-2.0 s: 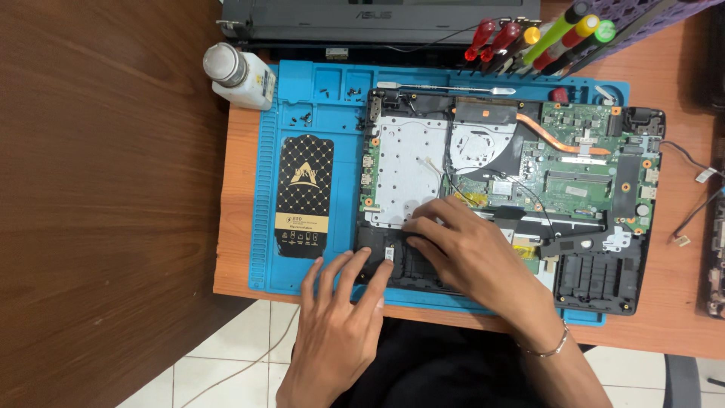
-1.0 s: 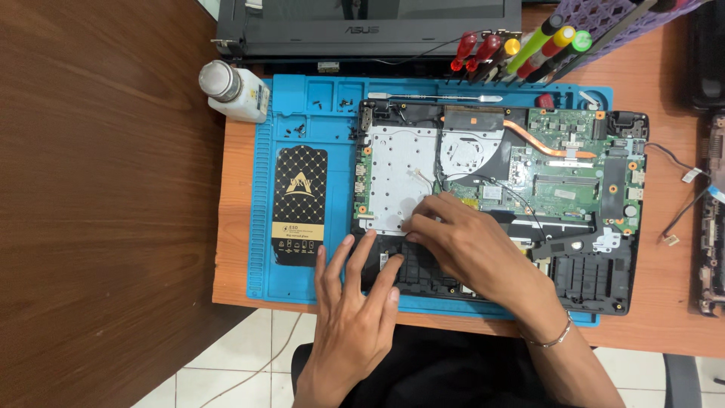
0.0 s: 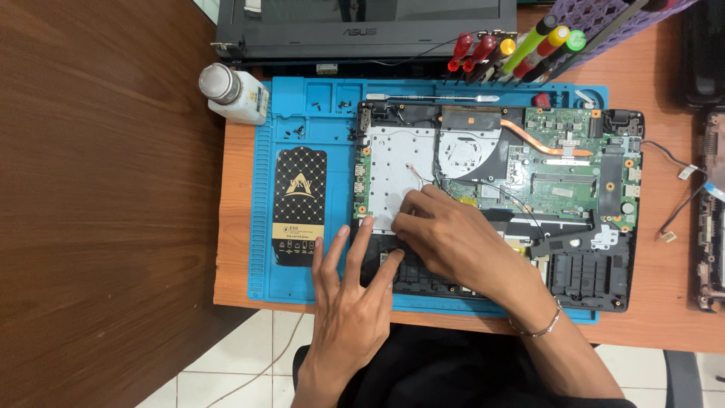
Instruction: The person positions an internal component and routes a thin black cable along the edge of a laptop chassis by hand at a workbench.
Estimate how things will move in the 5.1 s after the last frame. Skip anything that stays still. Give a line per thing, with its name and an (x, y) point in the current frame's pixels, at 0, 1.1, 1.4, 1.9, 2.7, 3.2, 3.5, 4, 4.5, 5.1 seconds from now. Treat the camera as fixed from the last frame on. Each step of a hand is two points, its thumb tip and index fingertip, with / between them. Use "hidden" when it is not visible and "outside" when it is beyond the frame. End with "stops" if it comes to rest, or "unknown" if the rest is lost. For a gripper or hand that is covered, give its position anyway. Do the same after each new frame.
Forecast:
thin black cable: (469, 179) (469, 180) (472, 182) (484, 181) (496, 183) (508, 184) (511, 182) (511, 187) stops
left hand: (387, 283)/(398, 257) (383, 265)/(390, 244) (382, 265)/(390, 242) (381, 266)/(394, 238) (382, 267)/(396, 241) (392, 271)/(409, 243) (398, 274)/(415, 244) (406, 273)/(419, 247) (418, 283)/(420, 252) (428, 287)/(428, 255)
right hand: (407, 243)/(399, 228) (424, 244)/(410, 226) (444, 249)/(422, 229) (454, 246)/(435, 227) (443, 255)/(438, 236) (450, 266)/(443, 247) (450, 261)/(443, 243) (455, 274)/(441, 250) (466, 281)/(442, 250) (473, 263)/(471, 232)

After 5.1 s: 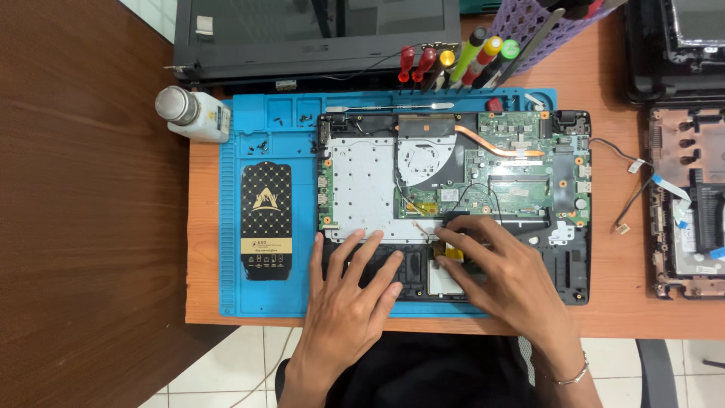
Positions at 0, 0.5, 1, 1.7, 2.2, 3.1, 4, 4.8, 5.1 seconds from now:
black plastic speaker module: (530, 236) (530, 236) (530, 236) (530, 236) (530, 236) (530, 236) (530, 236) (512, 244) (517, 249)
thin black cable: (473, 185) (473, 185) (473, 184) (471, 186) (467, 199) (468, 187) (468, 189) stops
left hand: (399, 287)/(397, 256) (400, 286)/(398, 254) (401, 288)/(399, 254) (406, 282)/(399, 246) (410, 288)/(408, 252) (407, 292)/(396, 250) (413, 272)/(417, 247) (423, 252)/(421, 227) (429, 250)/(423, 230)
right hand: (441, 261)/(437, 230) (438, 253)/(427, 225) (425, 234)/(435, 223) (430, 256)/(442, 237) (432, 265)/(444, 256) (429, 258)/(437, 227) (445, 270)/(440, 246) (526, 259)/(523, 222) (530, 263)/(527, 237)

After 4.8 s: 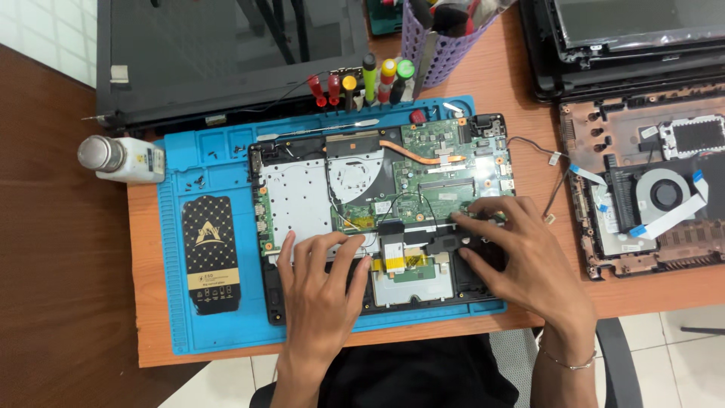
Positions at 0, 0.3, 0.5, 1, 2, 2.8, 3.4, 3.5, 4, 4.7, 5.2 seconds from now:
black plastic speaker module: (449, 241) (456, 246) (476, 247) (506, 248) (524, 244) (516, 250) (510, 256) stops
thin black cable: (402, 195) (404, 198) (417, 212) (426, 242) (427, 242) (425, 244) (406, 244) (406, 244) (398, 248) (388, 253) (388, 250)
white ribbon cable with black end and yellow tape: (393, 246) (393, 246) (393, 246) (393, 246) (393, 246) (393, 246) (393, 246) (393, 246) (392, 244) (392, 232) (392, 231)
left hand: (366, 261)/(360, 237) (372, 257)/(364, 239) (371, 254)/(367, 243) (363, 258)/(366, 247) (353, 259)/(361, 237) (379, 260)/(369, 242) (371, 266)/(372, 249) (373, 265)/(372, 253) (365, 269)/(367, 266) (368, 270)/(367, 265) (377, 271)/(371, 243)
right hand: (465, 254)/(456, 219) (469, 257)/(462, 233) (489, 253)/(479, 228) (518, 251)/(503, 234) (518, 244)/(508, 220) (479, 248)/(482, 229) (416, 277)/(410, 266) (410, 281)/(407, 271) (408, 267)/(400, 247) (406, 251)/(408, 234) (404, 243)/(405, 230)

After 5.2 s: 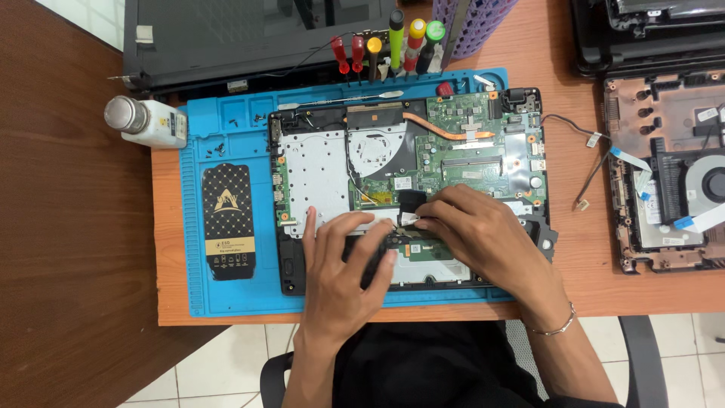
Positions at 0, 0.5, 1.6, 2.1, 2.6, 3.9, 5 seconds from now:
thin black cable: (406, 232) (409, 233) (434, 232) (433, 230) (416, 230) (398, 231) (403, 233)
left hand: (393, 253)/(388, 224) (403, 259)/(400, 243) (408, 253)/(411, 236) (398, 251)/(411, 233) (386, 248)/(399, 232) (368, 255)/(375, 234) (380, 262)/(388, 231)
right hand: (422, 226)/(425, 213) (421, 227)/(425, 212) (454, 250)/(451, 226) (456, 236)/(454, 217) (459, 247)/(431, 232) (415, 227)/(424, 225) (416, 237)/(425, 228)

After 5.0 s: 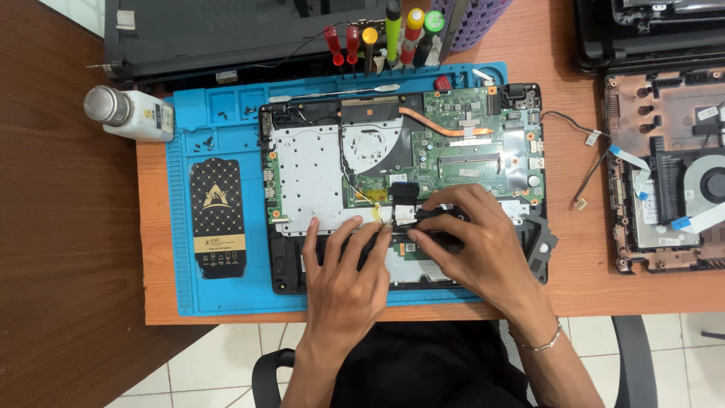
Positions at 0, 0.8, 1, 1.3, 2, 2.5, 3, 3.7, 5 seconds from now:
thin black cable: (401, 232) (402, 234) (402, 233) (401, 232) (401, 230) (402, 231) (425, 228) stops
left hand: (377, 261)/(386, 229) (379, 260)/(388, 234) (378, 260)/(385, 235) (379, 262)/(388, 235) (395, 265)/(391, 237) (392, 263)/(391, 236) (387, 271)/(400, 237) (400, 263)/(413, 233) (411, 253)/(418, 229)
right hand: (415, 236)/(424, 227) (416, 237)/(426, 230) (415, 237)/(427, 230) (415, 233)/(427, 228) (414, 231)/(434, 232) (417, 234)/(435, 232) (443, 250)/(429, 233) (448, 226)/(450, 215) (449, 257)/(437, 234)

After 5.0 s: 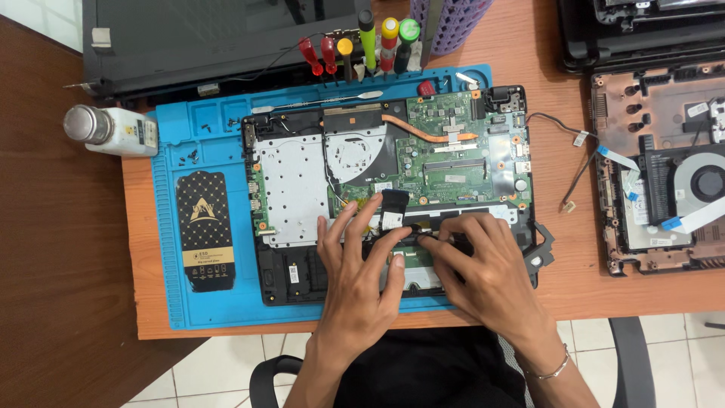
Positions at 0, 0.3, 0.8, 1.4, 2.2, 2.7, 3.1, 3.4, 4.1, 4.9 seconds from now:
left hand: (399, 258)/(405, 234) (397, 257)/(405, 231) (397, 260)/(407, 232) (390, 256)/(401, 236) (387, 256)/(403, 235) (388, 258)/(404, 235) (387, 265)/(402, 240) (390, 267)/(404, 245) (400, 264)/(400, 250) (404, 261)/(402, 252)
right hand: (438, 260)/(424, 238) (439, 252)/(429, 233) (437, 252)/(427, 235) (437, 245)/(430, 232) (439, 247)/(435, 232) (435, 248)/(432, 233) (444, 254)/(428, 231) (435, 247)/(430, 235) (434, 245)/(432, 235) (440, 247)/(434, 234)

